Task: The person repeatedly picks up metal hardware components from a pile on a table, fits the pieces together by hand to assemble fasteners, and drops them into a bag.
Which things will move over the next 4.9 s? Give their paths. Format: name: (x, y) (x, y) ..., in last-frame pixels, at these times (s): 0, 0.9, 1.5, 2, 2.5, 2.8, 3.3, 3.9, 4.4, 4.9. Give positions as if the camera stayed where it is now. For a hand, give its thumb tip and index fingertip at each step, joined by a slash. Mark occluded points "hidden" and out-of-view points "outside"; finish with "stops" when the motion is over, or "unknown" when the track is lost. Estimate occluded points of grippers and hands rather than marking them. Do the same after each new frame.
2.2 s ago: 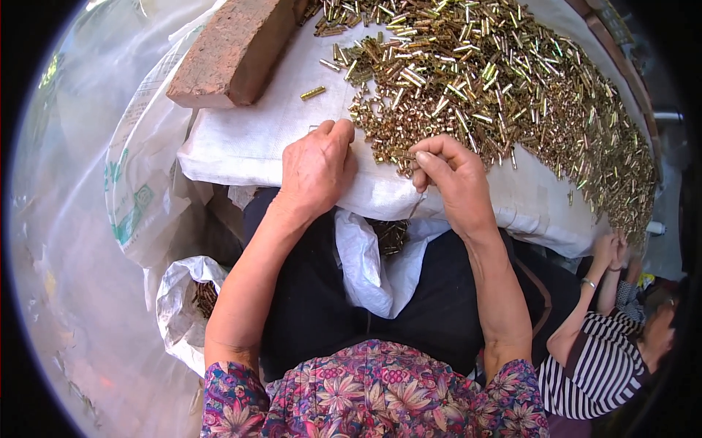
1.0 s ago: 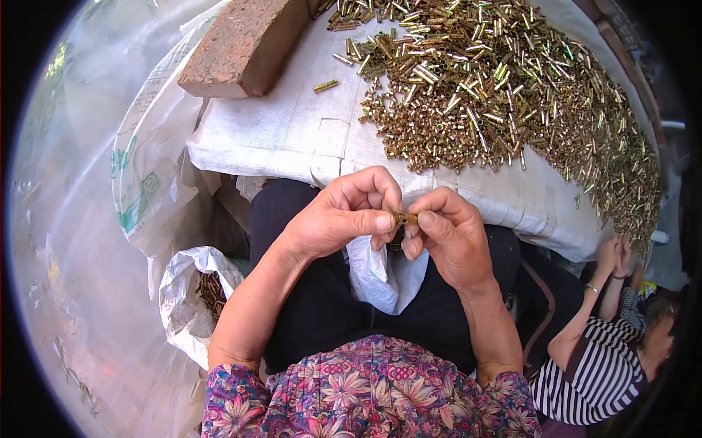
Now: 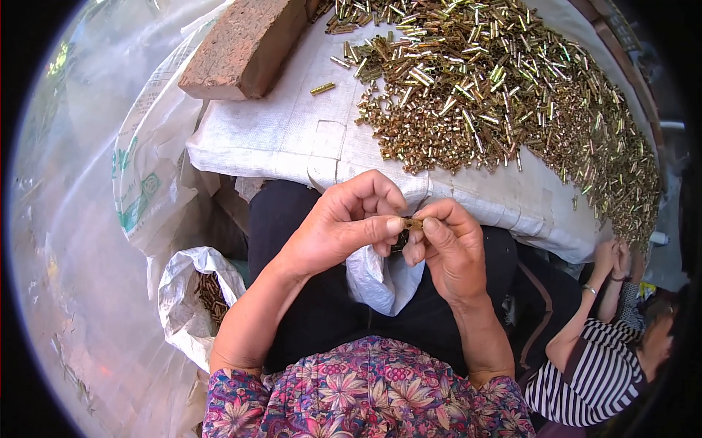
brass anchor sleeve: hidden hidden hidden hidden (406, 130) (394, 176) (396, 189) (404, 229) hidden hidden
left hand: (399, 216)/(398, 214) (389, 223)/(399, 221) (395, 231)/(400, 223) (354, 125)/(350, 115) (355, 136)/(355, 135) (376, 170)/(378, 167) (378, 179)/(380, 179) (392, 227)/(394, 210) (344, 107)/(343, 99) (361, 97)/(360, 91)
right hand: (430, 218)/(419, 217) (426, 228)/(419, 225) (424, 223)/(413, 225) (423, 99)/(413, 90) (408, 133)/(406, 126) (407, 182)/(399, 173) (409, 198)/(404, 188) (417, 232)/(409, 223) (412, 73)/(413, 72) (417, 96)/(405, 85)

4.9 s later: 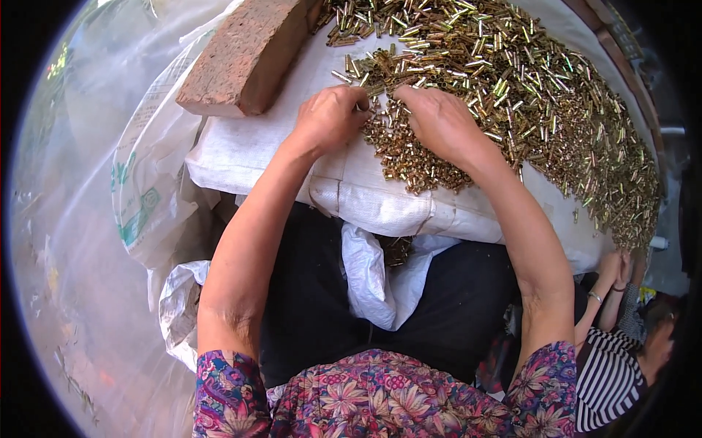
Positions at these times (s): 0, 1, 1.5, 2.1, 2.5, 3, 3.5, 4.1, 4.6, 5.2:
brass anchor sleeve: hidden (399, 183) (404, 215) hidden hidden hidden hidden hidden hidden hidden
brass anchor sleeve: hidden hidden hidden (416, 122) (424, 144) (433, 172) (417, 179) (391, 184) (392, 206) (392, 220)
left hand: (362, 114)/(361, 107) (380, 182)/(380, 177) (395, 220)/(388, 214) (376, 102)/(380, 94) (371, 100)/(370, 96) (349, 112)/(352, 110) (345, 123)/(345, 114) (374, 182)/(381, 178) (377, 204)/(374, 203) (374, 207)/(380, 208)
right hand: (419, 114)/(407, 102) (420, 177)/(418, 179) (420, 192)/(411, 204) (428, 136)/(428, 129) (421, 121)/(415, 116) (440, 160)/(438, 156) (432, 174)/(432, 173) (411, 188)/(403, 182) (410, 203)/(402, 201) (411, 215)/(403, 213)

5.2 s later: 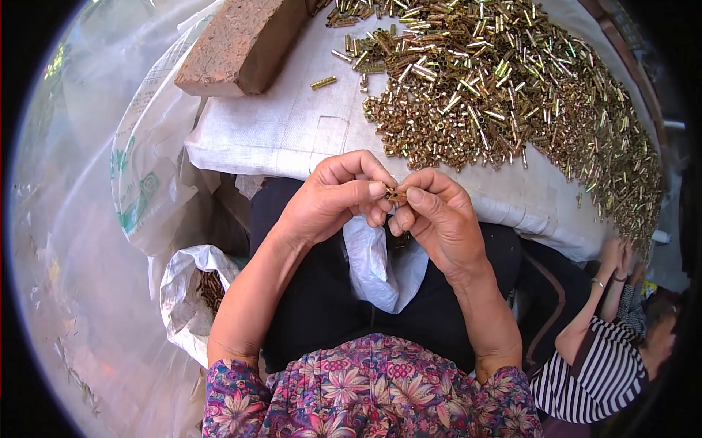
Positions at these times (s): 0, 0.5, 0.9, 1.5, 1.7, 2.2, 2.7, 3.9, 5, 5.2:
brass anchor sleeve: (396, 196) (397, 191) (404, 196) (419, 241) hidden hidden hidden hidden hidden hidden
brass anchor sleeve: hidden hidden hidden hidden hidden hidden (388, 110) (381, 177) (391, 236) (414, 242)
small brass cone nut: hidden hidden hidden hidden hidden hidden (347, 115) (372, 175) hidden hidden
left hand: (377, 183)/(383, 183) (380, 186)/(381, 187) (392, 197)/(388, 198) (374, 178)/(369, 177) (346, 99)/(345, 93) (368, 94)/(364, 84) (347, 120)/(340, 121) (366, 176)/(369, 172) (380, 244)/(380, 234) (371, 204)/(375, 191)
right hand: (415, 191)/(407, 189) (419, 188)/(409, 184) (421, 192)/(413, 189) (435, 234)/(428, 233) (435, 149)/(435, 153) (379, 71)/(376, 69) (392, 116)/(395, 111) (395, 182)/(390, 179) (405, 236)/(397, 235) (422, 245)/(421, 238)

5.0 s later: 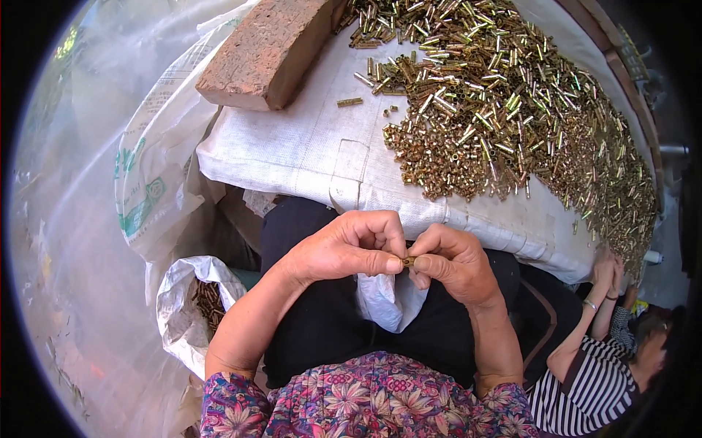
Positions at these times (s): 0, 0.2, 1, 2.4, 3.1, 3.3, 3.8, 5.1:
brass anchor sleeve: (408, 262) (425, 267) hidden hidden hidden hidden hidden hidden
brass anchor sleeve: hidden hidden (381, 86) (406, 260) hidden hidden hidden hidden
brass anchor sleeve: hidden hidden hidden hidden hidden hidden (416, 179) (422, 281)
left hand: (399, 269)/(398, 259) (391, 230)/(394, 217) (384, 120)/(381, 113) (399, 274)/(391, 259) (391, 111)/(391, 106) (381, 116)/(382, 108) (388, 178)/(389, 175) (408, 277)/(413, 274)
right hand: (422, 262)/(413, 260) (433, 270)/(431, 262) (403, 94)/(394, 83) (418, 244)/(411, 243) (432, 94)/(427, 87) (430, 99)/(423, 91) (432, 167)/(429, 170) (437, 276)/(434, 275)

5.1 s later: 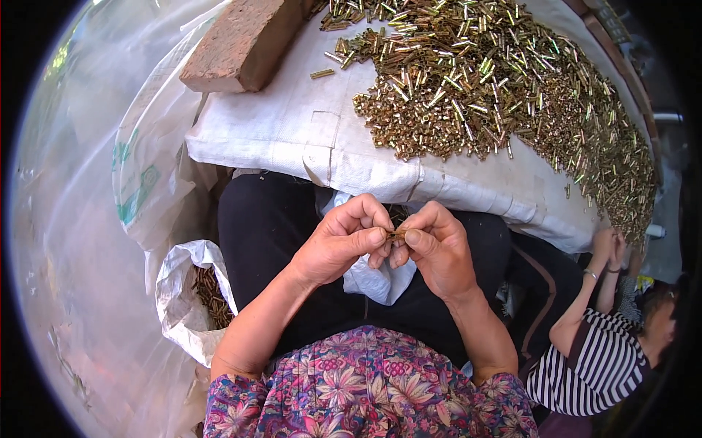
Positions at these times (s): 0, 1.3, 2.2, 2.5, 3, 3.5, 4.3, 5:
brass anchor sleeve: hidden hidden (405, 110) (403, 150) (398, 172) (400, 190) hidden hidden
small brass cone nut: hidden hidden hidden (381, 148) (382, 169) hidden hidden hidden
left hand: (379, 230)/(386, 229) (348, 139)/(341, 134) (350, 122)/(351, 120) (372, 147)/(378, 143) (371, 162)/(374, 163) (385, 183)/(390, 184) (336, 105)/(339, 94) (341, 110)/(337, 102)
right hand: (411, 230)/(409, 231) (441, 209)/(440, 205) (420, 106)/(422, 102) (424, 145)/(419, 140) (421, 162)/(413, 161) (421, 180)/(414, 177) (434, 146)/(430, 145) (415, 110)/(416, 108)

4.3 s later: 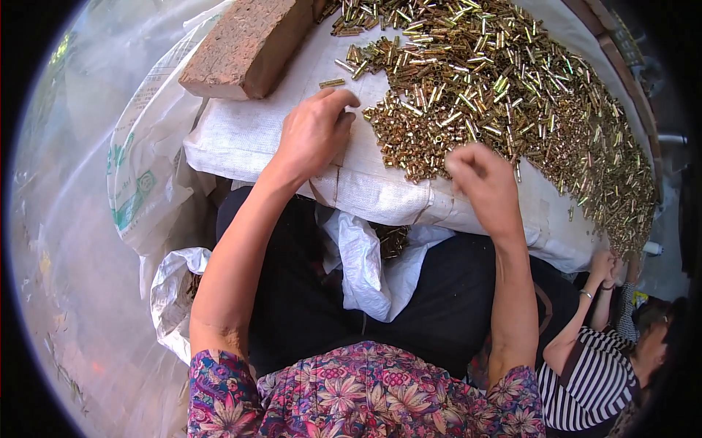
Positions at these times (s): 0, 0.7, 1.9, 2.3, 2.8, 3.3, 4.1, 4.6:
brass anchor sleeve: hidden hidden (408, 204) (409, 225) (406, 225) (415, 266) hidden hidden
left hand: (348, 118)/(351, 107) (353, 125)/(349, 116) (390, 204)/(391, 200) (398, 227)/(394, 226) (391, 222)/(394, 221) (405, 272)/(407, 265) (365, 108)/(368, 105) (377, 131)/(375, 130)
right hand: (448, 170)/(444, 168) (430, 129)/(431, 127) (426, 202)/(419, 201) (421, 222)/(415, 224) (425, 223)/(417, 225) (428, 258)/(421, 262) (429, 101)/(429, 102) (454, 140)/(456, 142)

